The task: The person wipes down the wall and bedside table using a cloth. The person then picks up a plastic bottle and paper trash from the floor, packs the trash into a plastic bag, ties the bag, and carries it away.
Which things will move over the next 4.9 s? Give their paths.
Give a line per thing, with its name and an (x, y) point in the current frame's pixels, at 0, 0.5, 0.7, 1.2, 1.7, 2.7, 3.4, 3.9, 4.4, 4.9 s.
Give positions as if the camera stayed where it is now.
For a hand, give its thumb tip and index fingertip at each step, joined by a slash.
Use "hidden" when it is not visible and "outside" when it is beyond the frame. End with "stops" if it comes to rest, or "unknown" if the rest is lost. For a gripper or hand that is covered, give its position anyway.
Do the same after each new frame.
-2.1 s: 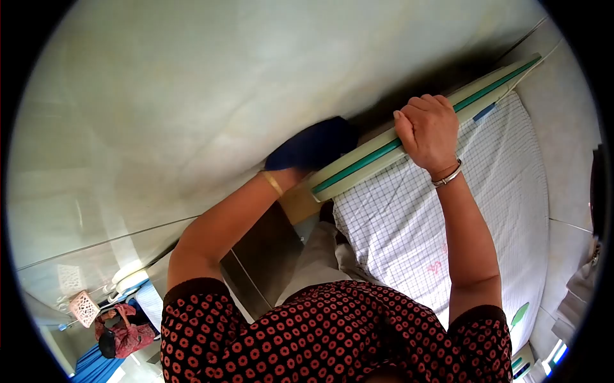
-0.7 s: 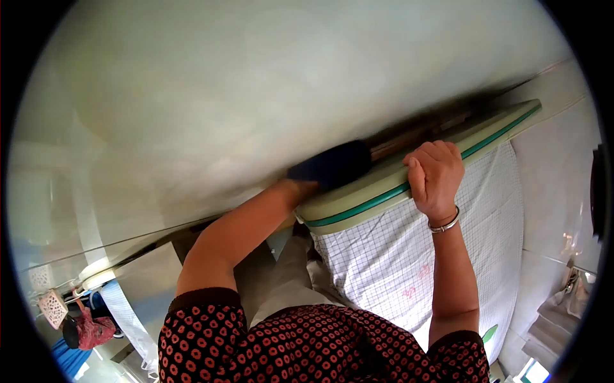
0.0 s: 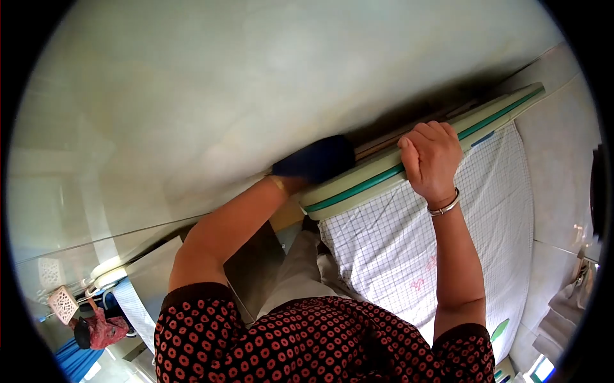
dark blue cloth: (317, 159) (348, 130) (329, 154) (224, 196) (228, 205) (237, 199) (136, 240) (225, 227) (204, 221) (45, 251)
left hand: (343, 162)/(349, 156) (362, 147)/(380, 130) (344, 159)/(358, 144) (249, 193)/(245, 179) (247, 198)/(250, 182) (247, 198)/(247, 180) (145, 229)/(145, 222) (218, 227)/(214, 221) (186, 218)/(187, 213) (40, 249)/(47, 250)
right hand: (406, 141)/(411, 148) (404, 140)/(409, 147) (405, 141)/(410, 148) (403, 135)/(409, 145) (404, 135)/(413, 147) (395, 120)/(403, 132) stops

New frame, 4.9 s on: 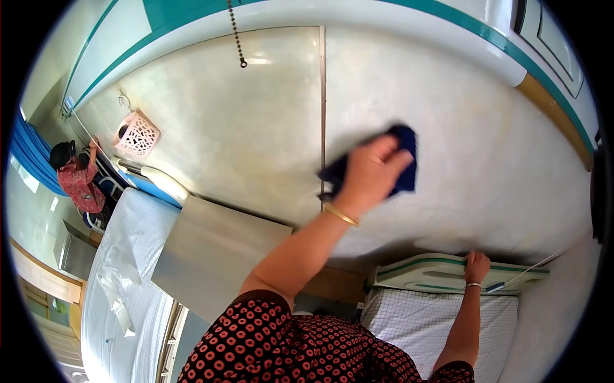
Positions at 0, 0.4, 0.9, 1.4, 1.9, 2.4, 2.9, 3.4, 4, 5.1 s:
dark blue cloth: (395, 158) (339, 179) (380, 208) (407, 243) (534, 237) hidden hidden hidden hidden hidden
left hand: (399, 155)/(392, 158) (318, 153)/(318, 163) (380, 179)/(377, 169) (411, 224)/(416, 222) (537, 218)/(540, 203) unknown
right hand: (473, 251)/(470, 260) (472, 252)/(471, 259) (471, 252)/(471, 261) (472, 257)/(470, 262) (478, 286)/(477, 283) (427, 363)/(425, 363) (424, 371)/(423, 370) (432, 370)/(429, 369) (427, 374)/(427, 373) (427, 377)/(427, 373)

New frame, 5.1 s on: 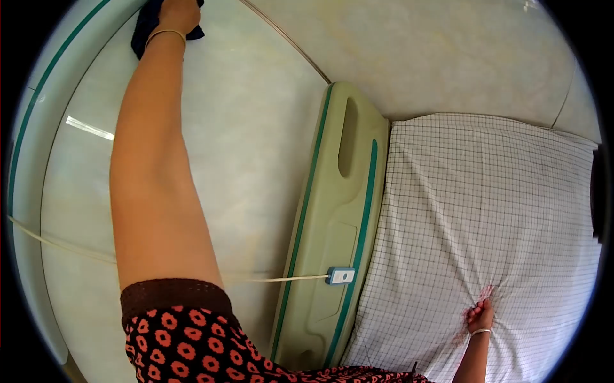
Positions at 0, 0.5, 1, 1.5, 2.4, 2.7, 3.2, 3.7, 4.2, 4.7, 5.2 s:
dark blue cloth: (151, 24) (263, 55) (342, 63) (345, 64) (322, 29) (272, 38) (312, 84) (285, 108) (240, 154) (265, 317) (262, 287)
left hand: (198, 7)/outside (285, 35)/(286, 26) (326, 28)/(322, 24) (328, 37)/(321, 28) (268, 14)/(267, 14) (250, 15)/(247, 7) (324, 106)/(324, 101) (335, 207)/(343, 189) (215, 144)/(216, 130) (262, 301)/(261, 298) (245, 277)/(247, 270)
right hand: (488, 299)/(482, 305) (487, 238)/(493, 223) (485, 240)/(491, 224) (485, 240)/(491, 225) (485, 240)/(491, 224) (485, 240)/(491, 224) (485, 239)/(490, 224) (485, 238)/(491, 223) (486, 238)/(491, 224) (484, 307)/(485, 300) (485, 354)/(489, 346)

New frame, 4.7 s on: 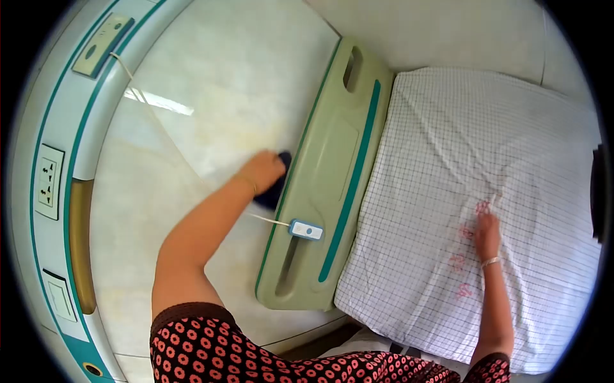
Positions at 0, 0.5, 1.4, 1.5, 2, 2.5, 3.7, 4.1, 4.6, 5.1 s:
dark blue cloth: (274, 187) (276, 148) (297, 117) (295, 125) (277, 191) (135, 207) (198, 287) (189, 240) (190, 319) (218, 330)
left hand: (274, 169)/(274, 169) (266, 136)/(268, 133) (291, 122)/(291, 119) (290, 131)/(290, 129) (277, 161)/(276, 162) (119, 217)/(115, 205) (188, 287)/(190, 283) (181, 242)/(179, 230) (183, 322)/(183, 316) (211, 336)/(210, 327)
right hand: (480, 226)/(480, 218) (486, 284)/(489, 273) unknown

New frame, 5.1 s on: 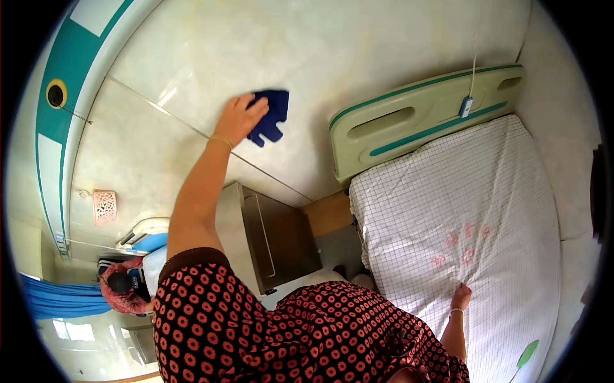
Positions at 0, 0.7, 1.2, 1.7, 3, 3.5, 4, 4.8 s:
dark blue cloth: (271, 115) (287, 237) (284, 271) (263, 282) (230, 42) (249, 129) (254, 130) (230, 121)
left hand: (255, 116)/(265, 107) (275, 238)/(277, 230) (258, 276)/(263, 272) (245, 283)/(254, 280) (215, 274)/(208, 269) (227, 271)/(216, 269) stops
right hand: (459, 287)/(461, 284) (331, 253)/(330, 249) (310, 254)/(310, 248) (278, 269)/(278, 257) (238, 51)/(229, 33) (252, 137)/(248, 133) (266, 123)/(251, 120) (238, 119)/(226, 114)

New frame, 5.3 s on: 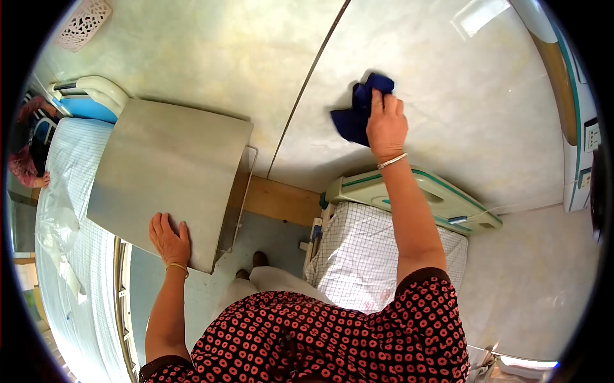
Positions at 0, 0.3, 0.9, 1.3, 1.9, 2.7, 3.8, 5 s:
dark blue cloth: (360, 111) (355, 116) (340, 130) (341, 130) (312, 107) (294, 183) (272, 169) (274, 181)
right hand: (376, 111)/(373, 93) (365, 121)/(362, 103) (356, 120)/(353, 103) (355, 119)/(350, 104) (311, 94)/(302, 83) (309, 178)/(307, 169) (285, 168)/(291, 163) (282, 184)/(285, 184)

